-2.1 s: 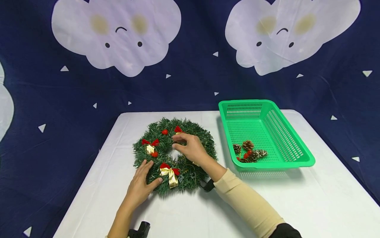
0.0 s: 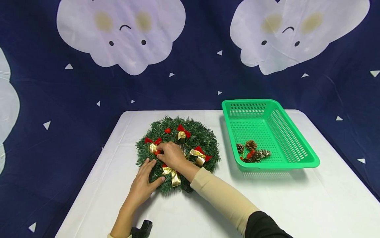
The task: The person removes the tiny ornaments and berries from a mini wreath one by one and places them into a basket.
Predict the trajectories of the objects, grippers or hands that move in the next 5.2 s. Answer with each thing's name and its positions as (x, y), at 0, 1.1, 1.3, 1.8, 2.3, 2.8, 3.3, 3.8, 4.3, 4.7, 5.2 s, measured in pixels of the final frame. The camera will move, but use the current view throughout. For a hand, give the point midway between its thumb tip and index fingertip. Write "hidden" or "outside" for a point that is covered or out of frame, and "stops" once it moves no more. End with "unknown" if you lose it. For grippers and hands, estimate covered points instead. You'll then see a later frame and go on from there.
small red berry ornament: (157, 153) (158, 152) (157, 152) (159, 148) (166, 143) (175, 139) (188, 135) (204, 132) (218, 131) (229, 132) (235, 134)
right hand: (157, 152) (157, 152) (157, 152) (158, 148) (165, 143) (174, 139) (187, 134) (203, 132) (218, 131) (228, 132) (235, 133)

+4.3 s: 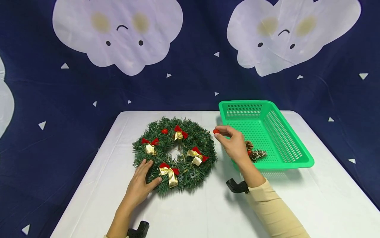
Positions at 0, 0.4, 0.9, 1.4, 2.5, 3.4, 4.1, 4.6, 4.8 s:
small red berry ornament: (216, 132) (226, 133) (232, 134) (236, 136) (245, 141) (240, 157) stops
right hand: (216, 131) (225, 133) (232, 134) (236, 136) (245, 141) (236, 136) (219, 126) (203, 131) (198, 130)

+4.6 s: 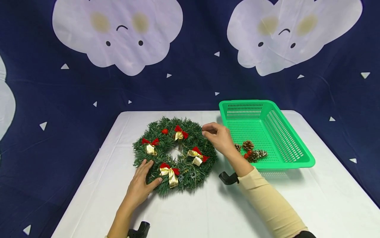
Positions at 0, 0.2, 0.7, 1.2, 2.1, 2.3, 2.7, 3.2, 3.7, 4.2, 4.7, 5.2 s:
right hand: (203, 131) (199, 130) (188, 128) (178, 127) (166, 125) (165, 125) (163, 127) (163, 128) (163, 129) (165, 130) stops

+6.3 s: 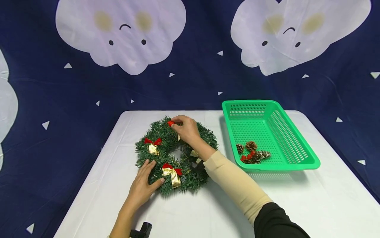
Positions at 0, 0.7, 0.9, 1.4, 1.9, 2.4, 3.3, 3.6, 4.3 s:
small red berry ornament: (170, 123) (180, 123) (185, 124) (199, 126) (215, 129) (226, 133) (240, 137) (243, 140) (247, 144)
right hand: (171, 123) (181, 122) (186, 123) (202, 126) (217, 130) (228, 132) (242, 137) (244, 140) (249, 144)

